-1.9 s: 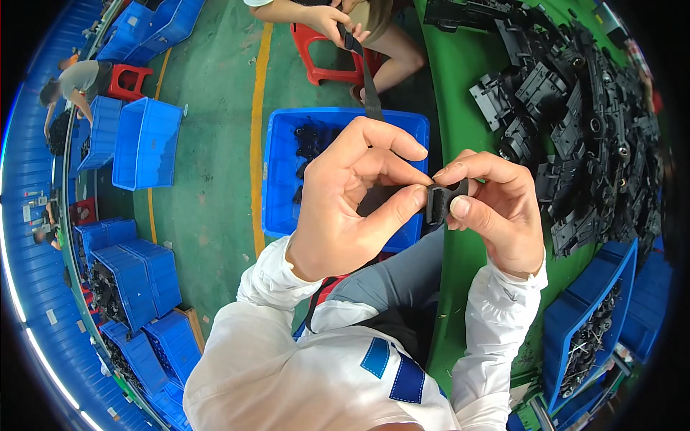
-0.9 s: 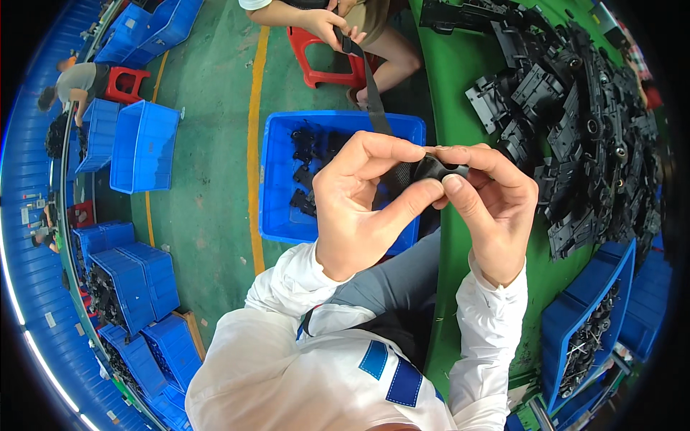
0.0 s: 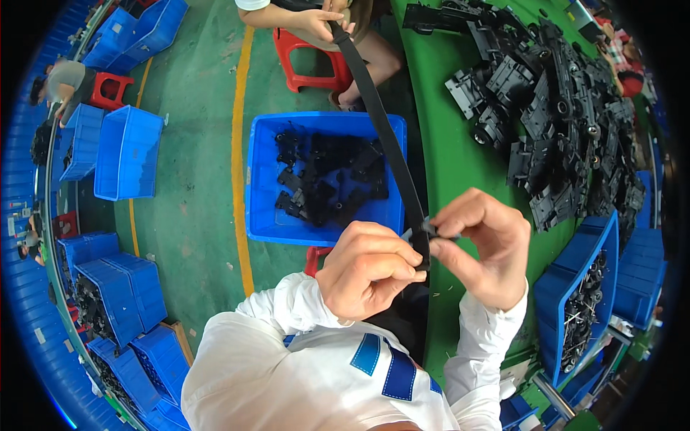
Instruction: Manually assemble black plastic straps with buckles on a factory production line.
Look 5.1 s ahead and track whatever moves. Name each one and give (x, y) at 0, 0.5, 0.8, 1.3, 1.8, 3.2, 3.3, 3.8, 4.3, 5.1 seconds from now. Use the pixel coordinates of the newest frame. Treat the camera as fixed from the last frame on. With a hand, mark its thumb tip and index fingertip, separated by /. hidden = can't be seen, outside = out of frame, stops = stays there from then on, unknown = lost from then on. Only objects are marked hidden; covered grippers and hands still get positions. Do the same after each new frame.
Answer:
black webbing strap: (397, 162) (379, 145) (373, 138) (374, 138) (372, 137) (378, 140) (371, 141) (352, 132) (359, 135) (380, 212)
black plastic buckle: (429, 232) (383, 138) (381, 139) (378, 138) (378, 140) (378, 142) (373, 144) (368, 140) (382, 148) hidden
left hand: (424, 270)/(409, 269) (414, 283)/(399, 282) (366, 269)/(336, 260) (339, 144)/(323, 132) (365, 149)/(349, 124) (362, 178)/(368, 174) (354, 135)/(357, 131) (354, 104)/(368, 116) (353, 94)/(366, 97) (385, 148)/(396, 168)
right hand: (433, 243)/(447, 234) (391, 149)/(379, 122) (387, 147)/(376, 132) (388, 152)/(376, 134) (388, 154)/(374, 134) (387, 151)/(375, 129) (383, 155)/(370, 132) (370, 167)/(372, 119) (375, 164)/(383, 140) (435, 193)/(421, 187)

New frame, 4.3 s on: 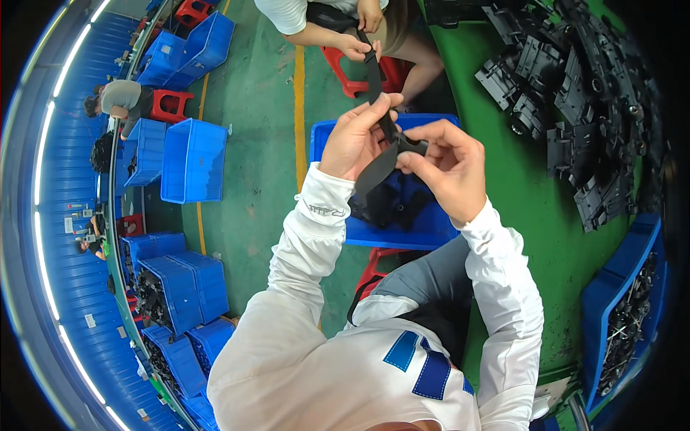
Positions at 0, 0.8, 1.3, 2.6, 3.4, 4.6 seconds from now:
black webbing strap: (390, 135) (412, 208) (414, 209) (425, 163) (413, 176) (434, 234)
black plastic buckle: (411, 145) hidden hidden (434, 174) (418, 183) (418, 188)
left hand: (382, 97)/(398, 99) (414, 146)/(430, 164) (370, 323)/(377, 312) (371, 310)/(366, 310) (342, 306)/(342, 305) (340, 304)/(335, 313)
right hand: (405, 161)/(410, 138) (454, 184)/(443, 180) (413, 164)/(403, 162) (447, 175)/(436, 173) (432, 185)/(423, 186) (433, 191)/(419, 194)

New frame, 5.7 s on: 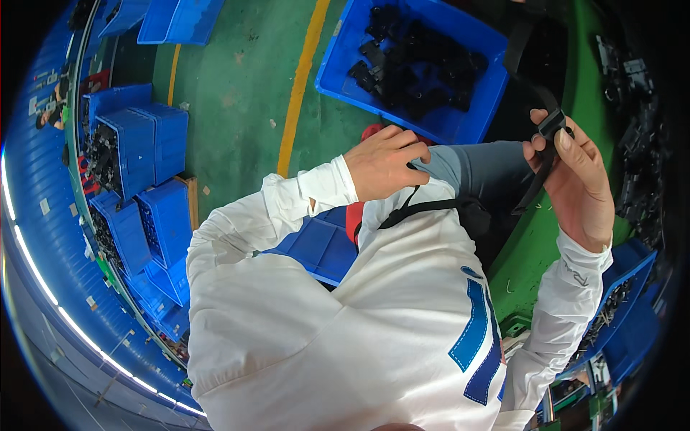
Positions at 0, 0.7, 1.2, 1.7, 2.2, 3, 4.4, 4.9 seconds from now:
black webbing strap: (548, 101) (547, 112) (547, 136) (537, 145) (565, 97) (664, 202) (647, 192) (640, 189)
black plastic buckle: (552, 123) (553, 139) (553, 169) (539, 182) (554, 133) (646, 189) (644, 234) (649, 211)
left hand: (409, 179)/(421, 180) (430, 172)/(434, 176) (432, 163)/(433, 167) (430, 162)/(430, 165) (475, 183)/(494, 187) (555, 380)/(564, 389) (643, 226)/(651, 212) (641, 226)/(656, 203)
right hand: (571, 133)/(539, 116) (568, 145)/(539, 126) (566, 177)/(545, 156) (555, 188)/(539, 173) (567, 150)/(555, 134) (644, 208)/(648, 187) (647, 245)/(650, 217) (647, 220)/(652, 206)

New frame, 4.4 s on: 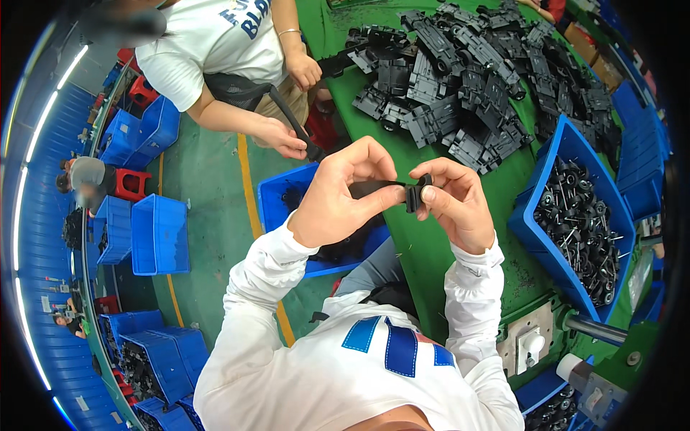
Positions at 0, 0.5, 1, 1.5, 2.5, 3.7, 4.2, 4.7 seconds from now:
black webbing strap: (367, 187) (364, 194) (396, 164) (366, 201) (370, 215) (358, 239) stops
black plastic buckle: (416, 194) (409, 176) (404, 168) (378, 194) (370, 193) (367, 211) stops
left hand: (401, 197)/(399, 180) (406, 196)/(391, 172) (416, 283)/(407, 281) (351, 340)/(349, 334) (354, 205)/(353, 185) (358, 202)/(358, 196) stops
right hand: (425, 193)/(415, 177) (411, 184)/(413, 168) (406, 178)/(417, 150) (380, 200)/(367, 179) (384, 206)/(373, 189) (374, 217)/(372, 201) stops

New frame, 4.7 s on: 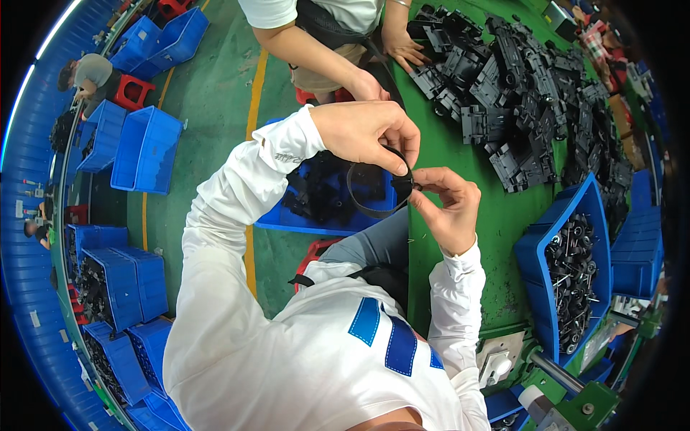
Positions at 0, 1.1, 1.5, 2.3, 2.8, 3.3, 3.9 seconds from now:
black webbing strap: (388, 211) (389, 179) (391, 170) (400, 200) (399, 217) (408, 206) (431, 223)
black plastic buckle: (405, 185) (397, 203) (396, 206) (417, 240) (432, 263) (448, 288) (479, 355)
left hand: (406, 173)/(403, 168) (381, 156)/(380, 159) (395, 147)/(406, 148) (408, 173)/(420, 175) (406, 156)/(420, 162) (427, 245)/(442, 229) (442, 238)/(456, 234)
right hand: (411, 194)/(414, 178) (405, 212)/(402, 200) (405, 213)/(401, 204) (418, 245)/(418, 229) outside (453, 302)/(451, 276) (478, 373)/(484, 347)

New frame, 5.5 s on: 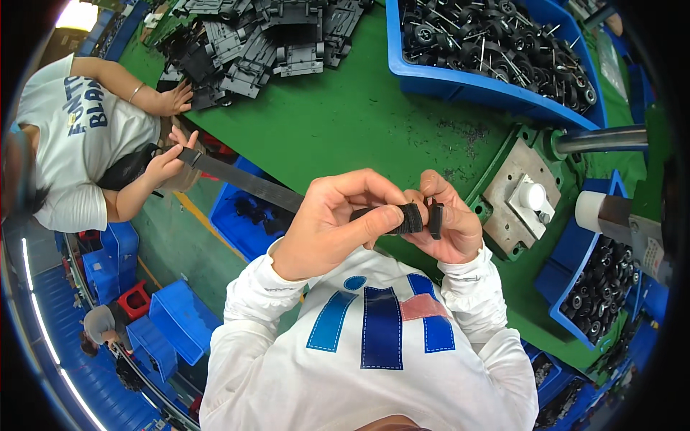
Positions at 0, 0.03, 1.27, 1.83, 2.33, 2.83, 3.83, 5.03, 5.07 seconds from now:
black webbing strap: (286, 198) (286, 198) (282, 198) (277, 201) (277, 204) (278, 208) (284, 206) (321, 182) (319, 181)
black plastic buckle: (434, 218) (436, 217) (409, 208) (405, 215) (403, 214) (406, 212) (406, 199) (364, 195) (359, 194)
left hand: (397, 216)/(402, 209) (398, 216)/(403, 209) (392, 209)/(387, 201) (385, 218)/(390, 196) (387, 218)/(376, 207) (386, 216)/(382, 199) (401, 225)/(384, 198) (394, 313)/(377, 304) (390, 315)/(373, 305)
right hand: (452, 210)/(429, 189) (451, 210)/(429, 189) (421, 205)/(407, 176) (417, 213)/(405, 185) (412, 214)/(412, 182) (421, 212)/(417, 192) (405, 210)/(420, 195) (373, 204)/(349, 182) (367, 203)/(343, 182)

